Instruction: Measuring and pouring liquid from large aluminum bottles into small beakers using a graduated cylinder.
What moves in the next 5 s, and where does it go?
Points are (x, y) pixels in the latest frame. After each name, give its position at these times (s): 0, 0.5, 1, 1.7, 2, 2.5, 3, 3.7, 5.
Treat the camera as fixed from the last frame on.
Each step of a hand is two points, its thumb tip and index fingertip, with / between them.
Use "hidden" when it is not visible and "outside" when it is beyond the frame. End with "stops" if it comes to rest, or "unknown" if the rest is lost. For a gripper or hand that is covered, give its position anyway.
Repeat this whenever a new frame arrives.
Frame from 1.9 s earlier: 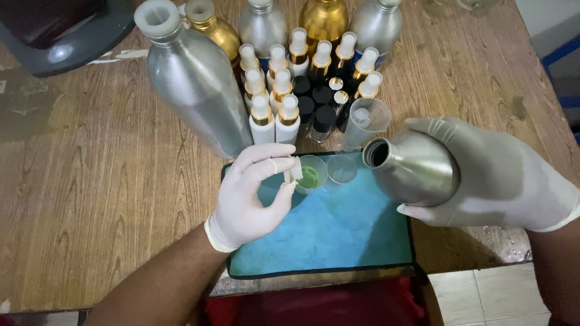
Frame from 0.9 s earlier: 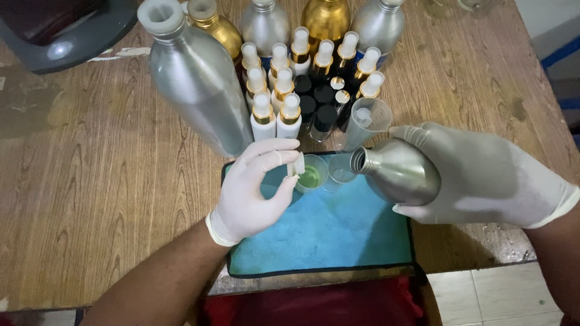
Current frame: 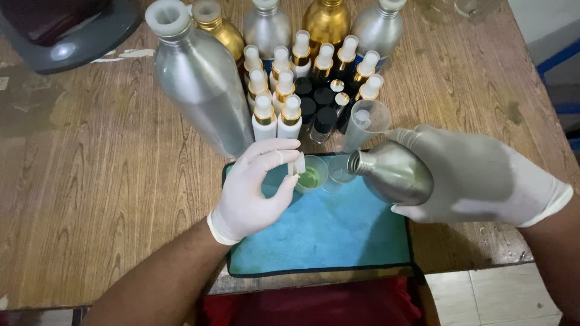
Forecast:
large aluminum bottle: (395, 174) (394, 175) (398, 175) (422, 171) (450, 185) hidden hidden hidden (448, 186)
white plastic bottle cap: (297, 164) (297, 165) (298, 165) (299, 138) hidden hidden hidden hidden (495, 146)
left hand: (294, 177)/(293, 155) (294, 178)/(292, 155) (294, 178)/(294, 155) (298, 154)/(299, 123) (453, 190)/(479, 149) (492, 152)/(494, 128) (350, 140)/(370, 83) (354, 132)/(375, 76) (483, 162)/(555, 150)
right hand: (391, 211)/(391, 153) (393, 212)/(385, 144) (396, 216)/(393, 154) (413, 222)/(419, 126) (410, 220)/(423, 130) (406, 219)/(433, 135) (406, 214)/(427, 162) (391, 202)/(405, 159) (409, 208)/(432, 115)

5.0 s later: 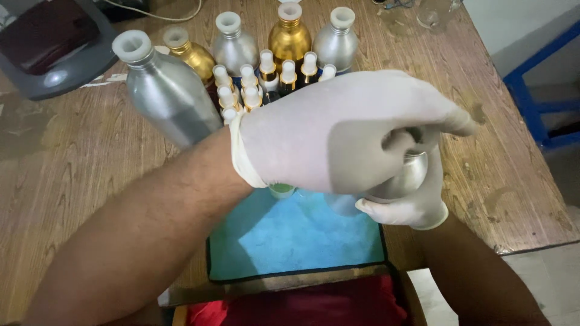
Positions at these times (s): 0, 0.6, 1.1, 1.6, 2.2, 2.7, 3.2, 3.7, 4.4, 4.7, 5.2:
large aluminum bottle: (401, 179) (399, 188) (394, 185) (395, 184) (395, 182) (393, 184) (397, 182) (396, 180) (385, 176) (415, 163) (440, 79)
white plastic bottle cap: (412, 136) (414, 129) (415, 133) (418, 127) (414, 131) (407, 132) (408, 130) (408, 137) (404, 133) (449, 135) (495, 16)
left hand: (401, 149)/(463, 136) (440, 144)/(468, 116) (436, 159)/(440, 117) (446, 156)/(422, 120) (413, 157)/(437, 86) (425, 147)/(427, 95) (409, 157)/(436, 104) (412, 175)/(444, 138) (407, 152)/(439, 103) (369, 156)/(381, 86) (268, 187)/(275, 170)
right hand: (369, 202)/(381, 116) (365, 200)/(364, 133) (367, 205)/(389, 131) (364, 204)/(371, 142) (354, 185)/(369, 140) (361, 203)/(379, 129) (369, 191)/(384, 128) (427, 137)/(424, 133) (397, 143)/(423, 121) (386, 207)/(424, 116) (405, 106)/(478, 41)

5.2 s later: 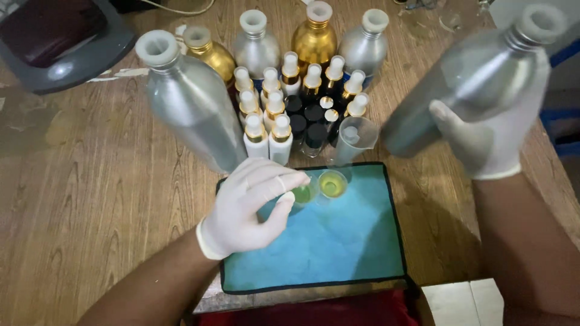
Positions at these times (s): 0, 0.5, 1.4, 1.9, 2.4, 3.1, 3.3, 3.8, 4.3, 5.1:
large aluminum bottle: (471, 86) (418, 77) (412, 76) stops
white plastic bottle cap: (541, 23) (459, 23) (456, 19) stops
small clear graduated cylinder: (332, 186) (332, 186) (332, 186) (332, 186) (331, 184) (327, 184) (325, 183) (319, 184) stops
left hand: (291, 195)/(301, 178) (289, 195)/(298, 174) (307, 216)/(304, 158) (307, 211)/(299, 156) (307, 212)/(302, 159) stops
right hand: (432, 113)/(515, 48) (385, 96)/(446, 39) (392, 200)/(393, 169) (342, 212)/(339, 175) (325, 205)/(327, 182) (326, 199)/(324, 186) (326, 198)/(321, 178) (329, 196)/(320, 169) stops

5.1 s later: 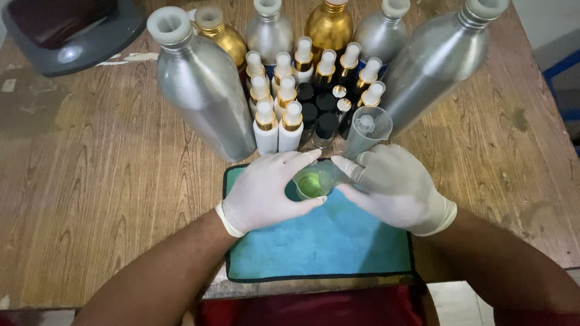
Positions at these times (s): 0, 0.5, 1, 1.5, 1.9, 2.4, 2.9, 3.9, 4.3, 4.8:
large aluminum bottle: (206, 91) (206, 91) (206, 91) (206, 91) (206, 91) (206, 91) (207, 91) (223, 150) (248, 169) (246, 162)
white plastic bottle cap: (169, 24) (169, 24) (169, 24) (169, 24) (169, 24) (169, 24) (174, 27) (199, 115) (240, 144) (236, 133)
small clear graduated cylinder: (331, 173) (332, 173) (343, 171) (349, 172) (351, 172) (351, 172) (351, 172) hidden hidden hidden
left hand: (320, 201)/(318, 151) (321, 201)/(318, 150) (321, 201)/(319, 151) (321, 203)/(319, 149) (321, 203)/(314, 145) (211, 141)/(174, 131) (248, 125)/(167, 60) (240, 201)/(248, 131) (244, 222)/(262, 143) (203, 220)/(160, 94)
right hand: (341, 188)/(335, 160) (341, 187)/(334, 159) (338, 188)/(343, 163) (339, 188)/(345, 168) (347, 196)/(346, 165) (400, 249)/(401, 215) (369, 128)/(373, 45) (302, 174)/(284, 90) (266, 212)/(247, 102) (261, 205)/(236, 113)

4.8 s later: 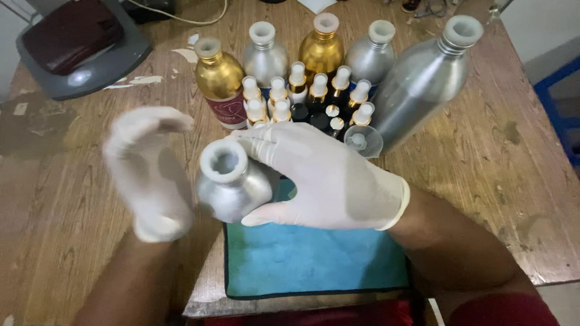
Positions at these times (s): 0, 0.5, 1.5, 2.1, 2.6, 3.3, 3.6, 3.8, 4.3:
large aluminum bottle: (236, 186) (241, 190) (240, 189) (247, 184) (247, 188) (244, 189) stops
white plastic bottle cap: (224, 160) (226, 164) (230, 165) (228, 157) (229, 159) (230, 162) (229, 157) (229, 150) (265, 170)
left hand: (193, 243)/(154, 128) (215, 193)/(263, 155) (210, 173)/(235, 159) (233, 199)/(244, 131) (223, 184)/(234, 117) (209, 192)/(246, 144) (228, 185)/(239, 123) (235, 175)/(247, 121) (254, 185)/(268, 161)
right hand: (250, 226)/(225, 141) (257, 229)/(244, 152) (256, 227)/(251, 161) (255, 224)/(238, 148) (255, 228)/(235, 150) (254, 230)/(235, 150) (255, 228)/(243, 150) (256, 226)/(245, 159) (271, 205)/(260, 145)

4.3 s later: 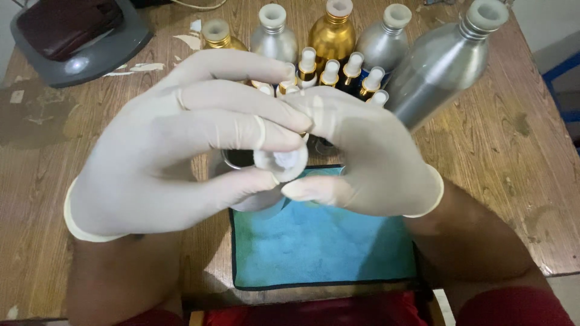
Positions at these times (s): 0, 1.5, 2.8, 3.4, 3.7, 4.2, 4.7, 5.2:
large aluminum bottle: (249, 188) (249, 188) (256, 179) (256, 180) (251, 174) (268, 189) (297, 191) (307, 193)
small clear graduated cylinder: hidden (355, 180) (356, 181) (357, 182) (360, 179) (364, 177) (367, 177) (361, 185)
left hand: (268, 173)/(286, 147) (235, 231)/(210, 121) (263, 236)/(228, 126) (264, 244)/(230, 119) (269, 220)/(233, 121) (281, 239)/(266, 133) (300, 232)/(294, 140) (300, 230)/(308, 145)
right hand: (283, 194)/(273, 131) (370, 197)/(368, 174) (355, 200)/(349, 176) (353, 194)/(351, 177) (355, 192)/(353, 178) (361, 193)/(361, 173) (362, 196)/(366, 176) (353, 205)/(357, 183)

